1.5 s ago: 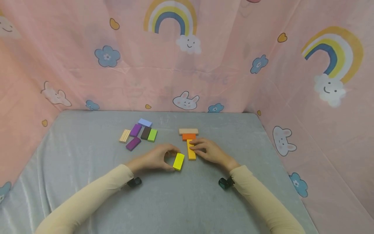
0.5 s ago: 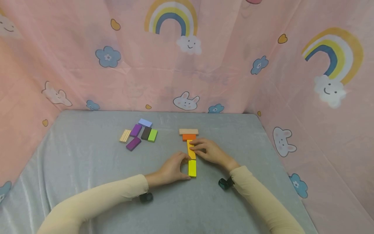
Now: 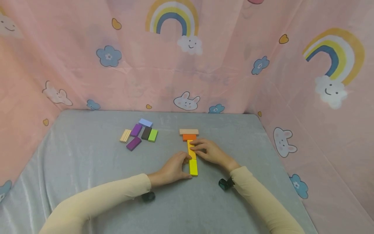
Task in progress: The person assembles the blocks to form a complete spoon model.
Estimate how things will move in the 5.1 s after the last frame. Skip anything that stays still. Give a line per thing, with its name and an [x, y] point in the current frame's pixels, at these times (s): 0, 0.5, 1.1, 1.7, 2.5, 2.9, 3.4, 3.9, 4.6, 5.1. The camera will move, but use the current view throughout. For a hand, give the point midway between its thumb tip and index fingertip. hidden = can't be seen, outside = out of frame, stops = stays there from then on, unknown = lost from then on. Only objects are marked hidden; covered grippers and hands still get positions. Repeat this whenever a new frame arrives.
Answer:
left hand: [197, 167] [197, 168] [197, 168] [195, 165] [161, 134] [160, 134] [159, 134] [158, 135] [159, 136] [163, 137]

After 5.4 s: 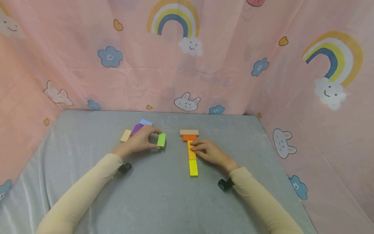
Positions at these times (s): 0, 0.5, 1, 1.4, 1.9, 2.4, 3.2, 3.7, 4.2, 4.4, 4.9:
green block: [161, 140] [170, 146] [178, 155] [184, 162] [189, 173] [195, 185] stops
left hand: [167, 140] [175, 147] [183, 155] [189, 163] [193, 173] [199, 185] stops

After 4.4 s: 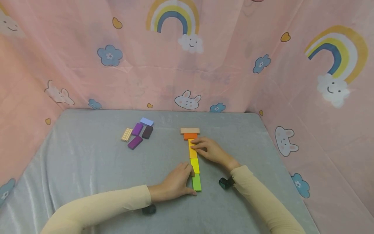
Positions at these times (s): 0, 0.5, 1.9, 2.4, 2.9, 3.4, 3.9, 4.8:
left hand: [201, 185] [202, 183] [204, 181] [204, 180] [194, 167] [172, 144] [146, 127] [133, 131]

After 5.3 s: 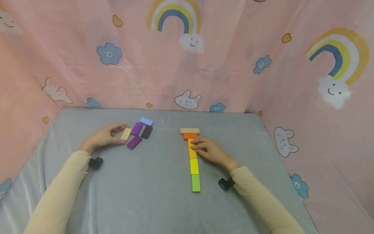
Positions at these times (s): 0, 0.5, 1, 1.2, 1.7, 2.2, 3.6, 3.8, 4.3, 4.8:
striped wooden block: [126, 134] [126, 134] [126, 134] [126, 132] [138, 122] [158, 118] [179, 121] stops
left hand: [133, 132] [132, 134] [133, 134] [133, 132] [143, 124] [162, 120] [184, 122] stops

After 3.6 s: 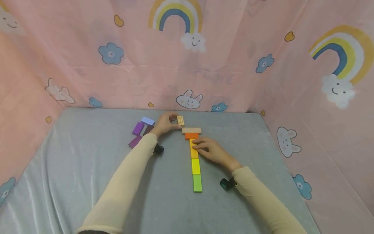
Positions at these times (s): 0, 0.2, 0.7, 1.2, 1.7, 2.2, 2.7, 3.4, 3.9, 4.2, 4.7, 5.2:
left hand: [185, 122] [185, 121] [185, 122] [186, 122] [186, 123] [185, 123] [185, 123] [185, 123] [175, 116] [160, 115] [143, 125] [142, 129]

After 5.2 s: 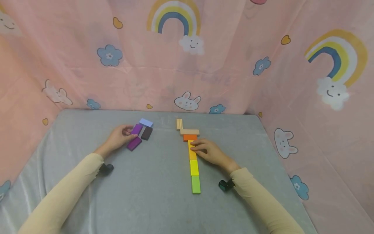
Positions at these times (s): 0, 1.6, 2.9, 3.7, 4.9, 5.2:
purple block: [137, 130] [136, 130] [134, 121] [162, 120] [188, 123] [188, 125]
left hand: [141, 131] [140, 132] [137, 124] [163, 120] [189, 123] [190, 124]

